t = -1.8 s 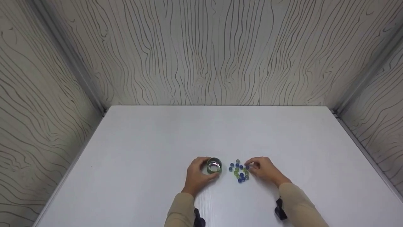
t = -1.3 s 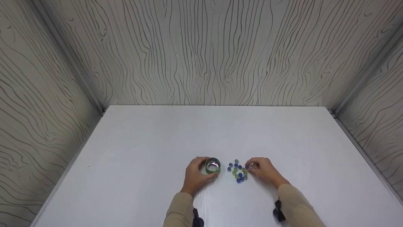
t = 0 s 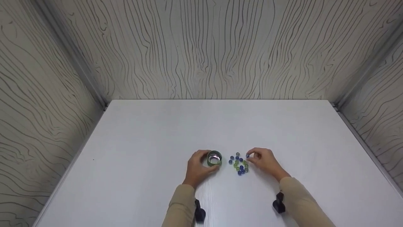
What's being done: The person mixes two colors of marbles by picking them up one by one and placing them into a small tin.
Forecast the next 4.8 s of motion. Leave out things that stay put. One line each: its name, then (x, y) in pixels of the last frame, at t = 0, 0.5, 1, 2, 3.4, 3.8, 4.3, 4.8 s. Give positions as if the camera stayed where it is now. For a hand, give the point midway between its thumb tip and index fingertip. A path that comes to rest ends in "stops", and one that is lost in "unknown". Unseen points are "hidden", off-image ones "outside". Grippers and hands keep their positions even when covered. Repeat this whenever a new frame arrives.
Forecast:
blue glass marble: (248, 156) (246, 153) (241, 153) (232, 154) (223, 155) (222, 155) (220, 156) hidden
right hand: (252, 162) (250, 159) (244, 160) (237, 160) (227, 161) stops

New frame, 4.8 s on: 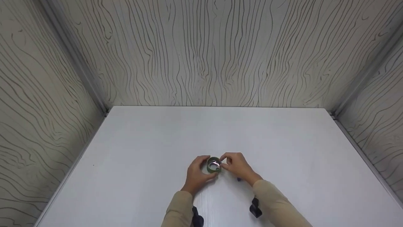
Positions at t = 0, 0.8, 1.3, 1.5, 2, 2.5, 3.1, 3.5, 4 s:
right hand: (225, 168) (247, 164) (250, 164) (249, 165) (247, 164) (243, 164) stops

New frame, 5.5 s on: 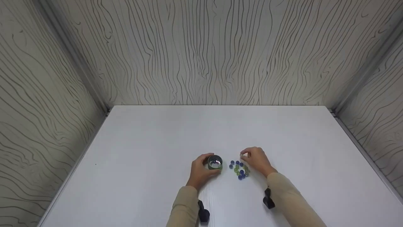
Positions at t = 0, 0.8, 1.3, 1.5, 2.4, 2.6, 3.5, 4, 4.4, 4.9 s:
pale green glass marble: (242, 156) (238, 154) (232, 156) (231, 156) (226, 156) (225, 157) (221, 158) (220, 158) (219, 158) hidden
right hand: (246, 162) (242, 160) (236, 162) (236, 163) (229, 162) (229, 162) (225, 163) (224, 164) (223, 164) (226, 165)

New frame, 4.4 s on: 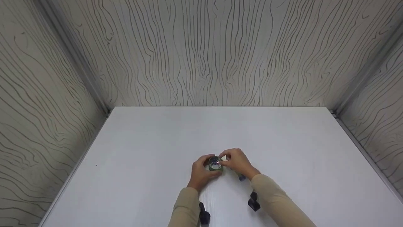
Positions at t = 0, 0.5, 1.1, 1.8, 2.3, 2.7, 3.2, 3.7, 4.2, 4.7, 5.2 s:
right hand: (223, 166) (227, 166) (231, 166) (236, 174) (240, 177) (243, 181) (244, 184) (245, 184) stops

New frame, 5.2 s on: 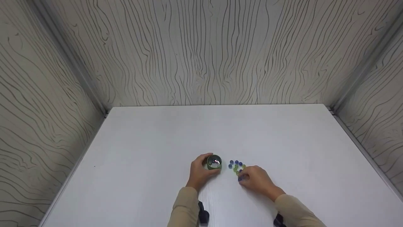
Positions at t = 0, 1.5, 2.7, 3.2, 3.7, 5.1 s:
blue glass marble: (240, 179) (234, 175) (228, 168) (225, 166) (224, 165) (219, 161)
right hand: (244, 185) (237, 181) (232, 174) (229, 172) (228, 170) (223, 167)

